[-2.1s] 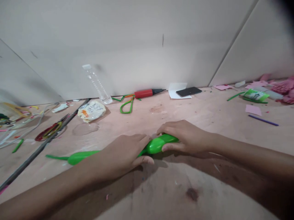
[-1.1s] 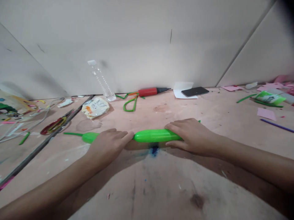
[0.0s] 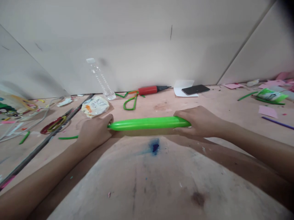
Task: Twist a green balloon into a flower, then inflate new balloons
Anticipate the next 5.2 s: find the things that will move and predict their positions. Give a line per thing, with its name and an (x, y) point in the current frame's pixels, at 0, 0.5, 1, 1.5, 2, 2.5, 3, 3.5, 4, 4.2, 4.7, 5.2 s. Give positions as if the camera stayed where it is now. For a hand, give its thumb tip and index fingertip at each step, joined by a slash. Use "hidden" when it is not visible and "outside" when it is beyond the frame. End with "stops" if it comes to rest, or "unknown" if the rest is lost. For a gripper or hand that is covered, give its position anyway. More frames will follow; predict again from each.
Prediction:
long inflated green balloon: (142, 124) (134, 134) (129, 139) (130, 135) (120, 219) (147, 189) (144, 189) (140, 191) (139, 190) (137, 190) (130, 193) (127, 199)
left hand: (113, 125)/(112, 124) (133, 140)/(128, 133) (127, 140)/(132, 139) (132, 140)/(130, 133) (173, 176)/(163, 188) (176, 140)/(172, 161) (175, 151)/(173, 145) (174, 155)/(177, 151) (171, 149)/(170, 155) (174, 159)/(169, 165) (173, 171)/(171, 172) (171, 171)/(173, 174)
right hand: (174, 130)/(178, 124) (174, 134)/(175, 134) (170, 140)/(173, 142) (170, 140)/(171, 131) (173, 155)/(164, 149) (178, 139)/(169, 131) (179, 131)/(178, 135) (174, 134)/(167, 132) (178, 144)/(158, 125) (178, 144)/(156, 138) (179, 144)/(170, 144) (179, 152)/(178, 153)

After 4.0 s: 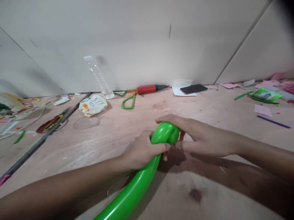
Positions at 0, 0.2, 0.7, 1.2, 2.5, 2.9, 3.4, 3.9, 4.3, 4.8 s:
long inflated green balloon: (138, 187) (136, 188) (129, 190) (126, 196) (120, 186) (112, 188) (123, 184) (123, 191) (123, 185) (128, 187)
left hand: (170, 147)/(168, 153) (172, 157)/(167, 162) (171, 168)/(169, 169) (169, 169)/(171, 171) (166, 153)/(166, 155) (159, 141)/(159, 145) (162, 146)/(163, 149) (160, 146)/(163, 150) (167, 132)/(162, 141) (170, 129)/(164, 143)
right hand: (176, 142)/(156, 123) (176, 142)/(155, 136) (177, 142)/(169, 142) (177, 150)/(176, 151) (175, 146)/(163, 136) (167, 131)/(164, 128) (174, 128)/(168, 123) (165, 132)/(165, 133) (163, 140)/(168, 137) (166, 138)/(166, 142)

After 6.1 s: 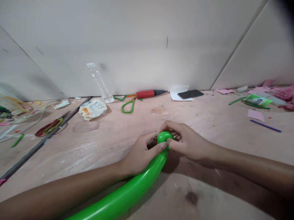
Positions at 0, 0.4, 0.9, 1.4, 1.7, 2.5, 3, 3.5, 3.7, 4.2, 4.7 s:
long inflated green balloon: (130, 192) (127, 192) (127, 194) (130, 194) (127, 194) (128, 192) (132, 194) (130, 189) (120, 189) (115, 191) (112, 184)
left hand: (169, 144)/(167, 146) (159, 143)/(158, 144) (158, 141)/(160, 143) (164, 143)/(164, 145) (165, 143)/(163, 142) (160, 128)/(158, 138) (172, 156)/(162, 133) (175, 159)/(170, 145) (172, 158)/(172, 153) (176, 157)/(166, 166) (176, 167)/(166, 168)
right hand: (168, 143)/(162, 139) (166, 143)/(164, 136) (166, 142)/(163, 136) (170, 140)/(162, 136) (168, 139)/(162, 133) (164, 144)/(165, 149) (165, 136)/(165, 138) (180, 139)/(172, 137) (180, 146)/(175, 142) (170, 157)/(169, 153) (176, 154)/(184, 150)

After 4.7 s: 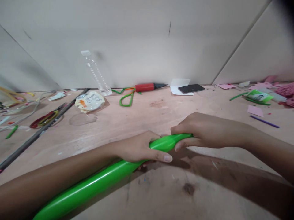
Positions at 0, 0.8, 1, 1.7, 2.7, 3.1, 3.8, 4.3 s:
long inflated green balloon: (110, 176) (122, 182) (124, 181) (127, 184) (125, 185) (125, 188) stops
left hand: (175, 160)/(165, 161) (165, 145)/(170, 139) (162, 141)/(165, 128) (177, 145)/(174, 142) (167, 139)/(162, 142) (175, 164)/(172, 158) (177, 156)/(174, 154) (177, 152)/(168, 154)
right hand: (175, 147)/(183, 144) (169, 123)/(163, 120) (171, 122)/(168, 118) (170, 124)/(164, 124) (175, 130)/(157, 114) (169, 150)/(155, 134) (170, 156)/(155, 137) (169, 136)/(157, 127)

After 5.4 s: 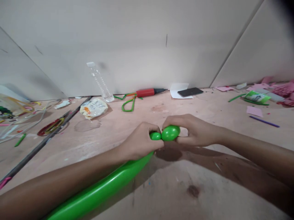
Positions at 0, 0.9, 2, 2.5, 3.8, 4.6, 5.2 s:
long inflated green balloon: (111, 182) (116, 188) (119, 195) (104, 197) (115, 184) (123, 189) (116, 192)
left hand: (161, 145)/(161, 146) (172, 167)/(175, 153) (174, 163)/(171, 160) (155, 148)/(155, 152) (175, 144)/(168, 152) (174, 143)/(173, 141) (173, 149)/(173, 145)
right hand: (174, 137)/(165, 134) (179, 148)/(168, 136) (171, 144)/(162, 138) (171, 147)/(175, 151) (177, 149)/(166, 133) (172, 136)/(177, 134) (166, 135)/(168, 129)

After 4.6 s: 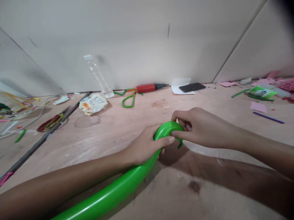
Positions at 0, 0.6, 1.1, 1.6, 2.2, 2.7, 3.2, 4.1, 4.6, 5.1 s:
long inflated green balloon: (124, 185) (118, 188) (120, 185) (123, 187) (122, 182) (119, 190) (109, 183) (111, 181) (123, 173) (131, 174)
left hand: (176, 139)/(175, 137) (175, 145)/(174, 141) (167, 156)/(166, 151) (169, 156)/(169, 157) (170, 152)/(167, 151) (165, 151)/(166, 154) (161, 138)/(160, 141) (163, 140)/(161, 142) (169, 132)/(165, 137) (168, 128)/(164, 137)
right hand: (174, 132)/(179, 130) (168, 131)/(170, 125) (176, 148)/(161, 138) (175, 141)/(171, 144) (172, 133)/(164, 132) (174, 145)/(175, 146) (170, 137)/(162, 121) (167, 126)/(168, 135) (167, 125)/(167, 120) (165, 135)/(168, 143)

